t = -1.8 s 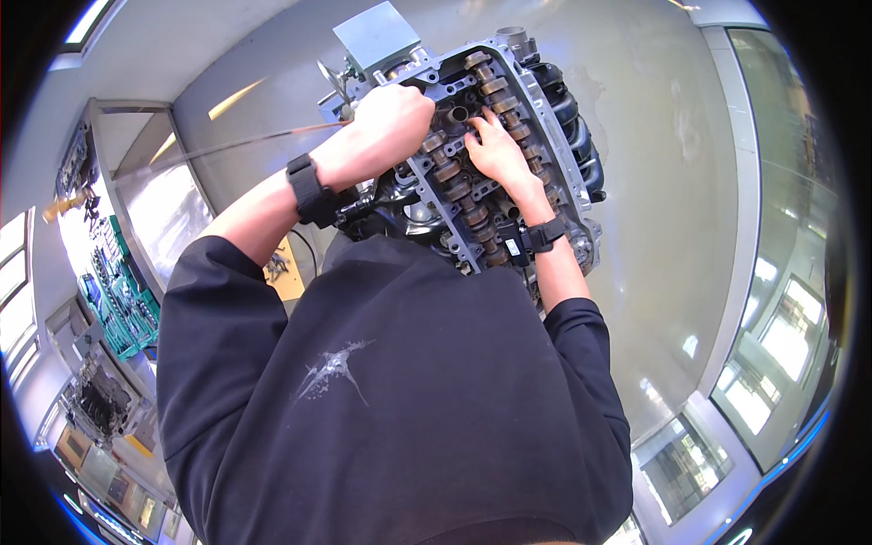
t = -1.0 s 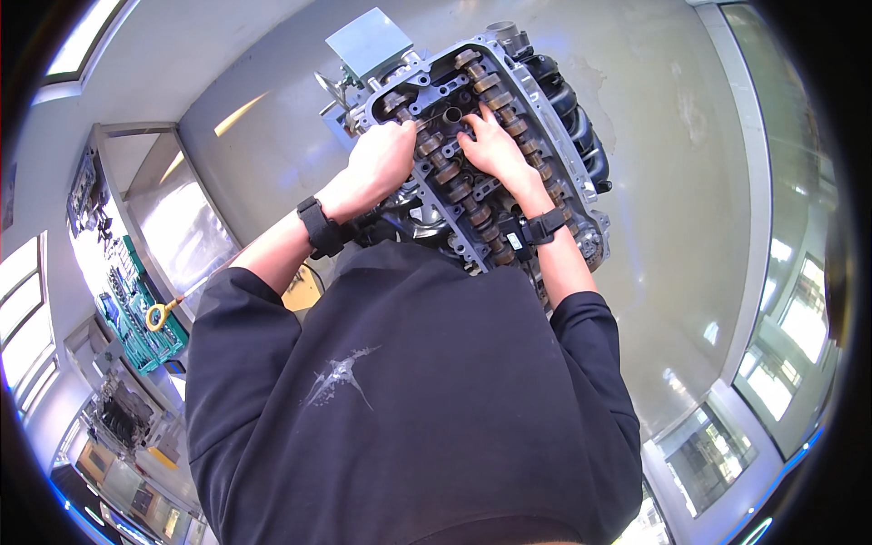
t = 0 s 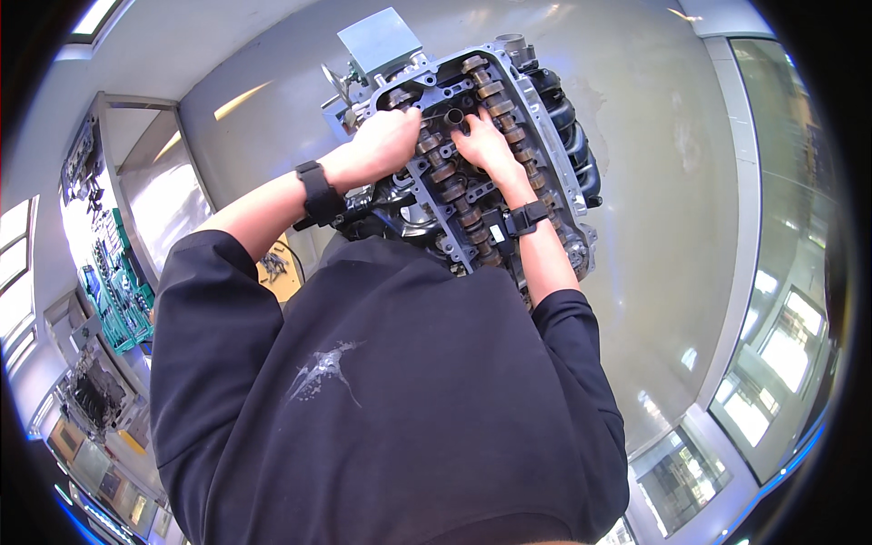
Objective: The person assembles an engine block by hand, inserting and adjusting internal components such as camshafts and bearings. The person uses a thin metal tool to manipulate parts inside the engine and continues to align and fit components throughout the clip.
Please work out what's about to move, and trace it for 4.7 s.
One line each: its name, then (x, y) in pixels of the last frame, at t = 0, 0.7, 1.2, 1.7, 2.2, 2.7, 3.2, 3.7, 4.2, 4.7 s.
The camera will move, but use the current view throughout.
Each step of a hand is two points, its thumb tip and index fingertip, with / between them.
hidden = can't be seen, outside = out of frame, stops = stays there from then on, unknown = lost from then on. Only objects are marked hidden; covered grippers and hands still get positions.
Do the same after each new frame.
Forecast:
metal oil dipstick with yellow handle: (433, 116) (430, 116) (435, 116) (435, 115) (259, 137) (277, 120) (299, 131) (291, 129) (328, 143) (300, 144)
left hand: (403, 136)/(404, 128) (403, 129)/(407, 123) (408, 130)/(411, 125) (403, 133)/(409, 126) (404, 124)/(408, 122) (415, 119)/(418, 114) (411, 123)/(421, 118) (408, 125)/(413, 121) (404, 134)/(407, 129) (403, 130)/(409, 124)
right hand: (455, 132)/(468, 116) (456, 130)/(466, 115) (455, 133)/(470, 115) (456, 133)/(470, 114) (458, 134)/(469, 124) (484, 141)/(483, 134) (492, 135)/(489, 128) (474, 142)/(476, 131) (462, 138)/(471, 134) (462, 135)/(470, 131)

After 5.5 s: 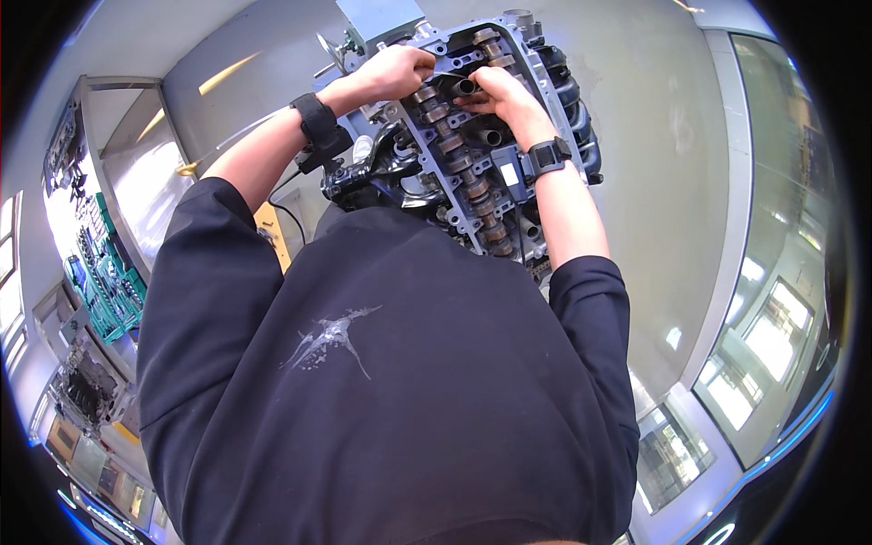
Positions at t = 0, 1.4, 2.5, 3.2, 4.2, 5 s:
metal oil dipstick with yellow handle: (272, 116) (298, 107) (306, 110) (319, 114) (311, 114) (308, 111)
left hand: (428, 73)/(431, 69) (413, 94)/(417, 91) (412, 92)/(419, 90) (423, 88)/(423, 88) (418, 87)/(419, 87) (414, 88)/(417, 86)
right hand: (471, 80)/(458, 78) (483, 109)/(478, 101) (474, 111)/(480, 100) (475, 109)/(476, 93) (474, 101)/(465, 91) (478, 93)/(470, 88)

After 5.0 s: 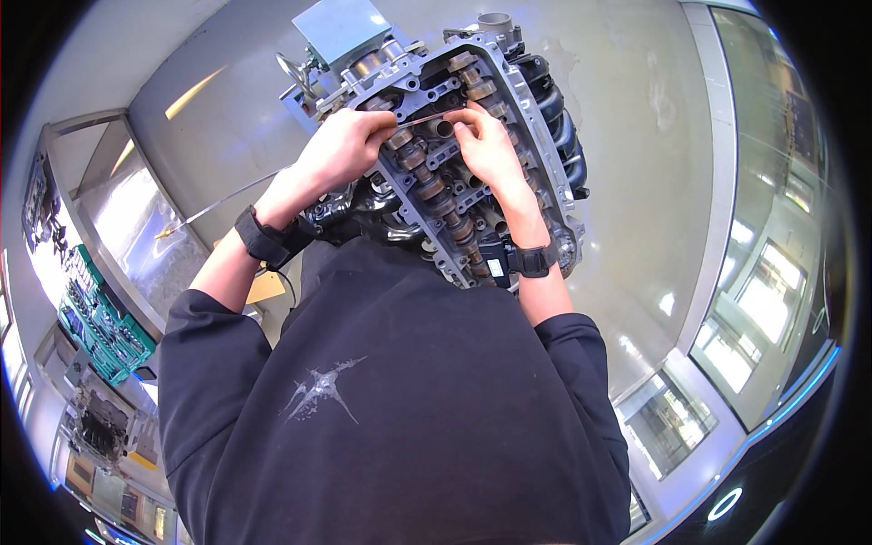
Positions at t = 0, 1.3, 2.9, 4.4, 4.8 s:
metal oil dipstick with yellow handle: (278, 172) (262, 216) (369, 139) (378, 183) (376, 181)
left hand: (388, 133)/(392, 127) (377, 154)/(379, 146) (357, 154)/(360, 145) (368, 201)/(366, 199) (369, 197)/(366, 196)
right hand: (458, 125)/(449, 117) (455, 125)/(454, 113) (455, 135)/(448, 121) (426, 129)/(423, 104) (427, 129)/(425, 117)

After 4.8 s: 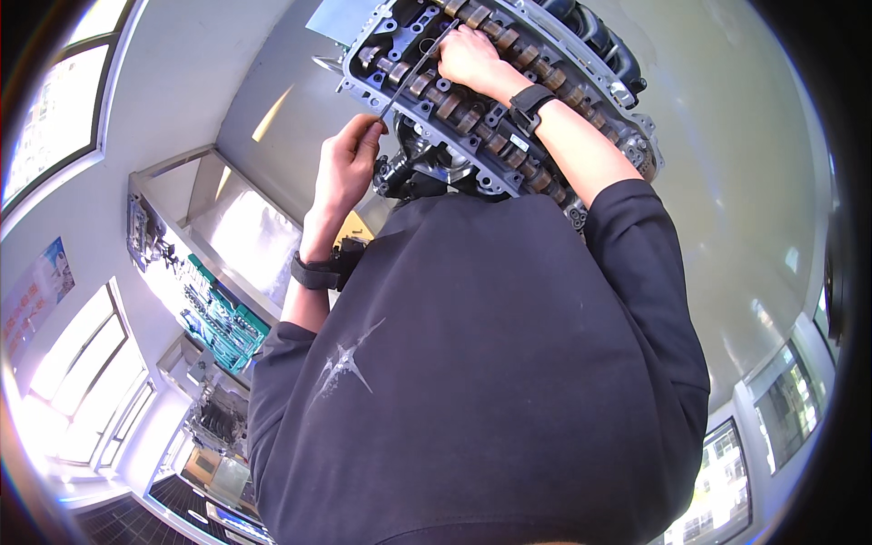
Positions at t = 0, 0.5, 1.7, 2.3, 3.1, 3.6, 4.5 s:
metal oil dipstick with yellow handle: (384, 114) (373, 116) (364, 139) (350, 113) (341, 132) (336, 121) outside
small metal rocker arm: hidden hidden (501, 55) (538, 68) (516, 57) (510, 32) (648, 111)
left hand: (380, 129)/(382, 131) (371, 127)/(375, 130) (357, 151)/(361, 146) (356, 119)/(370, 109) (327, 143)/(335, 133) (324, 136)/(330, 124) outside
right hand: (447, 66)/(444, 58) (446, 56)/(448, 51) (517, 56)/(515, 57) (552, 75)/(538, 57) (529, 58)/(511, 53) (521, 28)/(503, 25) (659, 112)/(642, 97)

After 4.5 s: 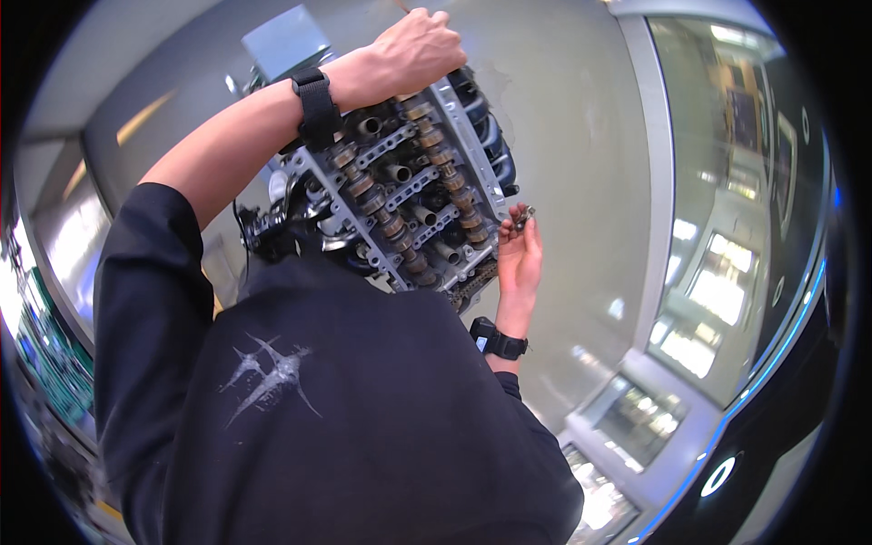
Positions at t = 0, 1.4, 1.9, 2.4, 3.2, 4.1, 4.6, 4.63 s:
metal oil dipstick with yellow handle: (406, 11) (523, 117) (554, 95) (577, 114) (565, 147) (553, 132) stops
small metal rocker arm: (523, 217) (478, 306) (479, 304) (478, 306) (508, 263) (400, 142) stops
left hand: (435, 60)/(440, 57) (523, 113)/(522, 106) (533, 122)/(529, 121) (516, 148)/(513, 146) (548, 185)/(535, 181) (400, 160)/(404, 131) (390, 147)/(394, 130) (391, 145)/(395, 128)
right hand: (533, 219)/(521, 205) (484, 312)/(481, 299) (484, 307)/(482, 295) (486, 311)/(483, 299) (511, 268)/(502, 255) (406, 161)/(393, 156) (409, 131)/(400, 143) (412, 128)/(402, 140)

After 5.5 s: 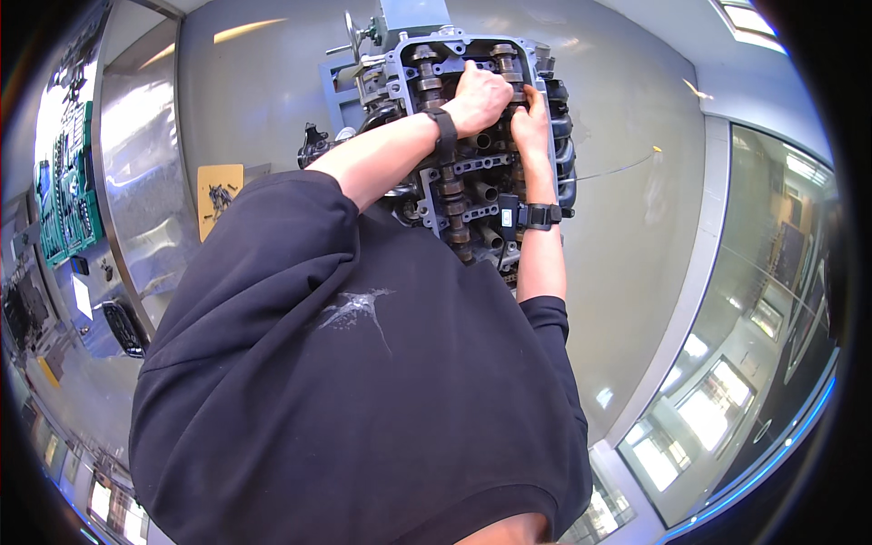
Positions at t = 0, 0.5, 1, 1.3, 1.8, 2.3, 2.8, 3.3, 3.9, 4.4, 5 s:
left hand: (495, 99)/(492, 100) (496, 89)/(489, 87) (500, 90)/(494, 89) (499, 83)/(493, 84) (499, 85)/(491, 85) (501, 84)/(495, 87) (491, 84)/(484, 80) (494, 89)/(490, 89) (498, 84)/(492, 85) (499, 90)/(493, 90) (489, 98)/(489, 95)
right hand: (522, 106)/(527, 86) (511, 98)/(517, 74) (509, 93)/(507, 74) (507, 91)/(506, 74) (511, 72)/(500, 74) (519, 72)/(502, 77) (514, 81)/(505, 79) (530, 68)/(510, 79) (519, 63)/(514, 87) stops

